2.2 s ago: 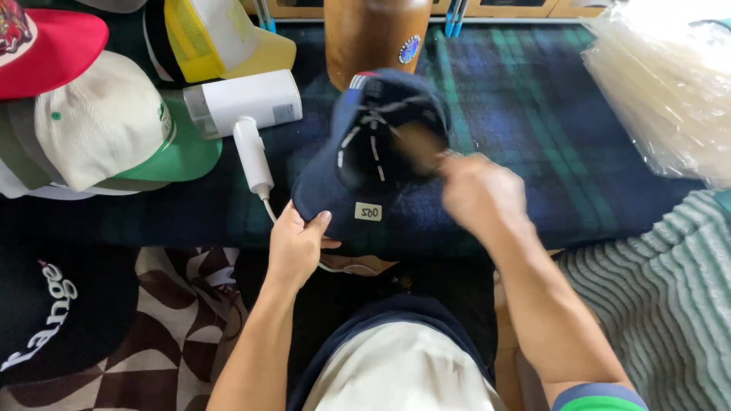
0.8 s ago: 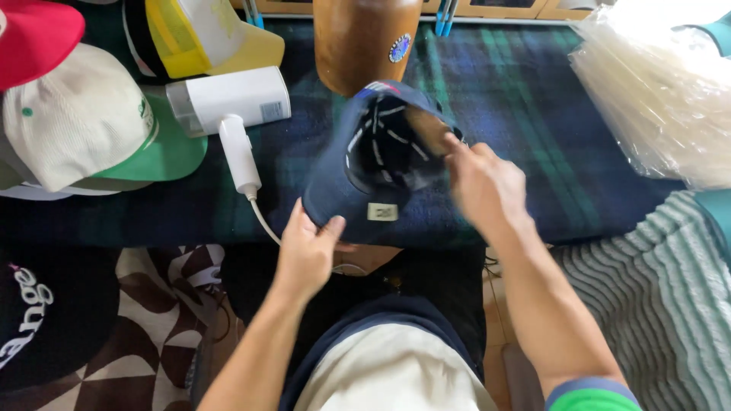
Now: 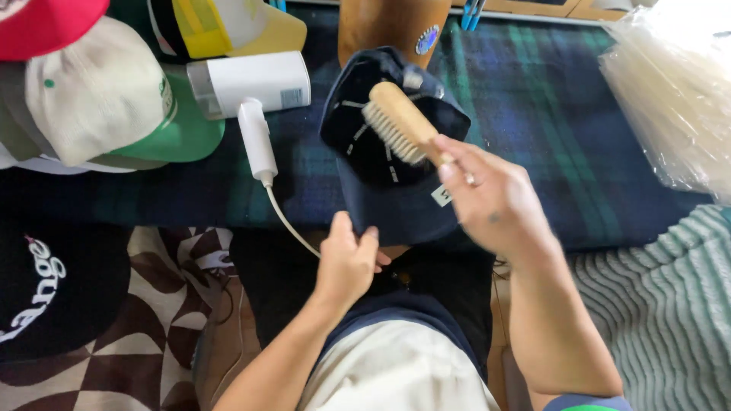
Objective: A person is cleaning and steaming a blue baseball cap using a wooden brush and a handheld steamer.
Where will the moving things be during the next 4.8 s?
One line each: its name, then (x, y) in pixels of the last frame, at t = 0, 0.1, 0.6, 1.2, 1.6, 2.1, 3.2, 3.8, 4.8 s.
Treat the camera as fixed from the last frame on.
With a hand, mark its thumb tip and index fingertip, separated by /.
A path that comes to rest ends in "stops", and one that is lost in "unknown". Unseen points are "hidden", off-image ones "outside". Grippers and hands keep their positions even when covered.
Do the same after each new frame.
navy blue baseball cap: (394, 146) (396, 147) (415, 147) (414, 157) (423, 161) (425, 141) (426, 158) (392, 161) (426, 143)
wooden brush: (409, 129) (381, 174) (442, 151) (429, 138) (454, 130) (395, 161) (406, 161) (437, 136) (462, 140)
left hand: (373, 229)/(366, 224) (377, 232)/(371, 234) (378, 228)/(371, 225) (384, 230)/(374, 233) (384, 231)/(375, 237) (386, 228)/(377, 235) (368, 208)/(365, 211) (329, 158)/(325, 170) (373, 166)/(372, 123)
right hand: (443, 168)/(431, 146) (409, 196)/(410, 196) (468, 183)/(460, 158) (451, 167)/(453, 168) (475, 161)/(468, 148) (421, 186)/(413, 173) (432, 191)/(421, 176) (453, 176)/(457, 175) (476, 177)/(472, 154)

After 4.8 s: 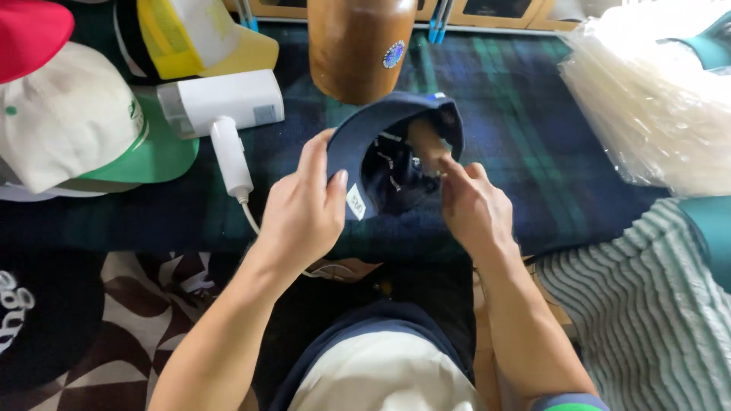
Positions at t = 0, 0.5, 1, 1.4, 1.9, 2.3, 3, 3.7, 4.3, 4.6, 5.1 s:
navy blue baseball cap: (391, 151) (387, 104) (430, 118) (428, 126) (438, 110) (402, 102) (382, 118) (377, 136) (355, 92) (368, 95) (372, 156)
wooden brush: (429, 146) (422, 161) (418, 148) (377, 205) (386, 182) (390, 193) (459, 41) (497, 115) (488, 133) (499, 151) (499, 151)
left hand: (341, 176)/(337, 135) (334, 106)/(290, 64) (411, 86)/(422, 65) (413, 104)/(424, 89) (413, 80)/(420, 57) (364, 73)/(360, 59) (350, 148)/(327, 110) (327, 145)/(313, 136) (309, 128)/(298, 120) (322, 148)/(321, 143) (313, 150)/(301, 135)
right hand: (446, 181)/(441, 159) (446, 193)/(440, 173) (451, 174)/(432, 154) (414, 224)/(397, 206) (413, 198)/(406, 197) (431, 217)/(427, 219) (459, 88)/(473, 61) (491, 152)/(501, 134) (476, 141)/(485, 137) (440, 134)/(434, 128) (434, 105)/(417, 116)

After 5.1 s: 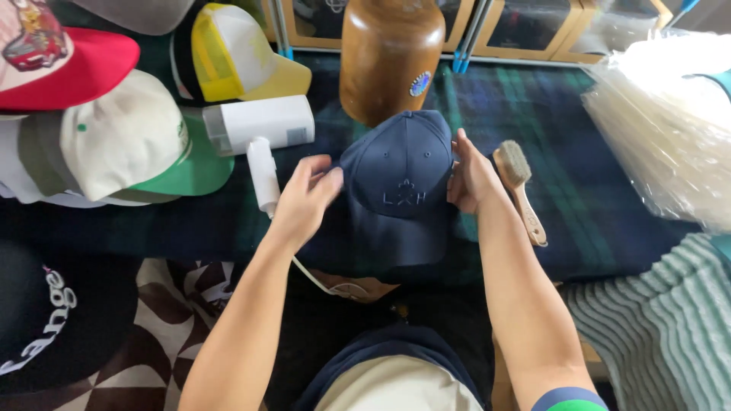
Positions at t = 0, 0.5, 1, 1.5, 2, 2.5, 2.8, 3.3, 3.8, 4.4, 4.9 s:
navy blue baseball cap: (397, 183) (412, 134) (408, 28) (405, 38) (401, 34) (413, 97) (412, 111) (409, 115) (405, 142) stops
left hand: (343, 175)/(332, 161) (376, 95)/(372, 64) outside outside outside (341, 47)/(352, 38) (343, 65)/(359, 70) (327, 91)/(330, 81) (353, 173)/(338, 146) (357, 58)/(373, 51) (363, 48)/(366, 67)
right hand: (459, 136)/(442, 146) (466, 99)/(471, 94) outside (446, 15)/(438, 13) (441, 31)/(432, 37) (478, 81)/(473, 95) (480, 91)/(471, 103) (492, 94)/(467, 93) (463, 177)/(468, 160) (467, 85)/(461, 79) (457, 113)/(454, 93)

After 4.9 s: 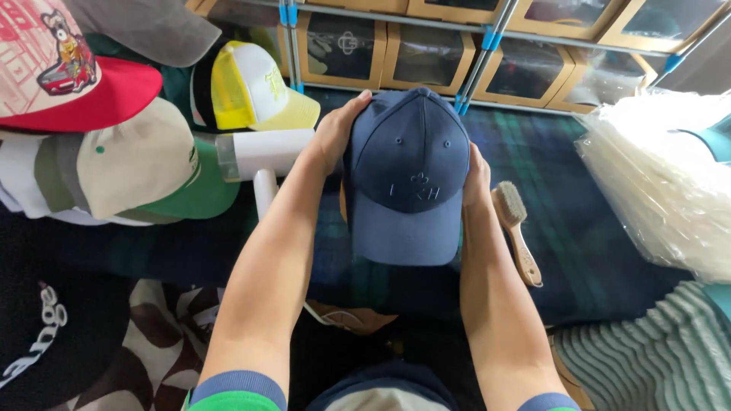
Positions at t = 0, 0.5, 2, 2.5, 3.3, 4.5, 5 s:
wooden brush: (515, 225) (510, 216) (480, 138) (441, 118) (462, 133) (377, 50) (343, 118)
left hand: (374, 93)/(375, 109) (348, 208)/(324, 176) (377, 113)/(369, 92) (373, 110)/(363, 98) (372, 112)/(362, 103) (379, 94)/(359, 42) (328, 134)/(329, 129)
right hand: (459, 154)/(456, 136) (503, 247)/(526, 227) (502, 170)/(502, 146) (490, 165)/(488, 139) (491, 182)/(493, 159) (434, 149)/(443, 118) (453, 140)/(458, 114)

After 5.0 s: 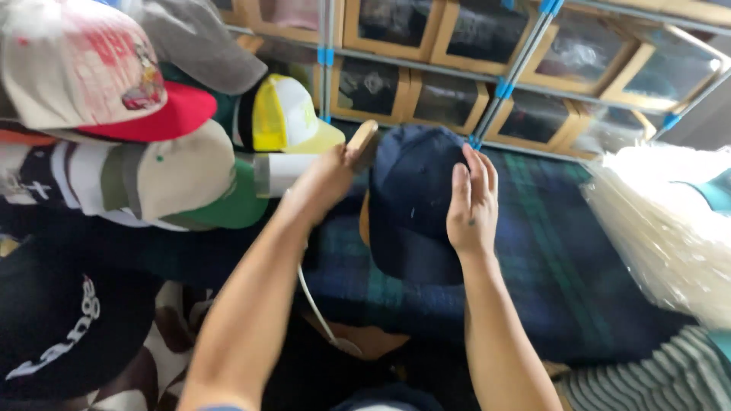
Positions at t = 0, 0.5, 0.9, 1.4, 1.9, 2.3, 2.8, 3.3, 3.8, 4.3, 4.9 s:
wooden brush: (360, 146) (377, 157) (389, 127) (380, 132) (405, 94) (422, 79) (453, 80) (463, 116) (505, 99) (454, 154) (392, 261)
left hand: (348, 159)/(349, 154) (367, 168)/(366, 155) (370, 136)/(371, 135) (356, 150)/(354, 136) (375, 97)/(375, 127) (396, 112)/(380, 107) (390, 207)/(361, 183) (371, 226)/(358, 204) (368, 224)/(358, 199) (367, 223)/(356, 199) (325, 252)/(354, 255)
right hand: (461, 171)/(467, 148) (458, 176)/(476, 147) (453, 180)/(475, 151) (452, 180)/(472, 154) (454, 180)/(472, 153) (407, 198)/(439, 158) (457, 148)/(445, 133) (465, 153)/(460, 167) (525, 147)/(521, 128) (479, 192)/(475, 177) (425, 284)/(421, 275)

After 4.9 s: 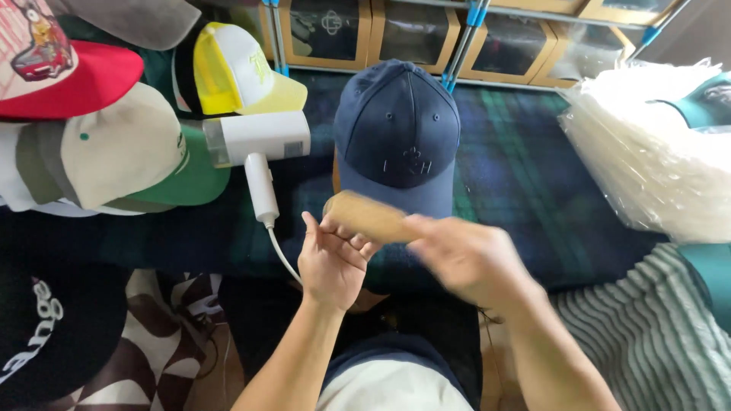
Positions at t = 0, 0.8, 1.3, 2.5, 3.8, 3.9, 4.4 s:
wooden brush: (375, 219) (511, 132) (472, 93) (517, 199) stops
white handheld steamer: (257, 146) (257, 146) (257, 146) (257, 146) (235, 83) (255, 82) (272, 98)
left hand: (306, 216)/(337, 216) (355, 215)/(357, 200) (357, 214)/(356, 197) (346, 78)/(355, 75) (252, 132)/(230, 120) (272, 131)/(250, 116) (280, 133)/(266, 139)
right hand: (414, 238)/(409, 230) (517, 175)/(513, 170) (484, 121)/(469, 128) (463, 95)/(442, 109) (454, 78)/(447, 65) (430, 77)/(426, 54) (428, 82)/(416, 65)

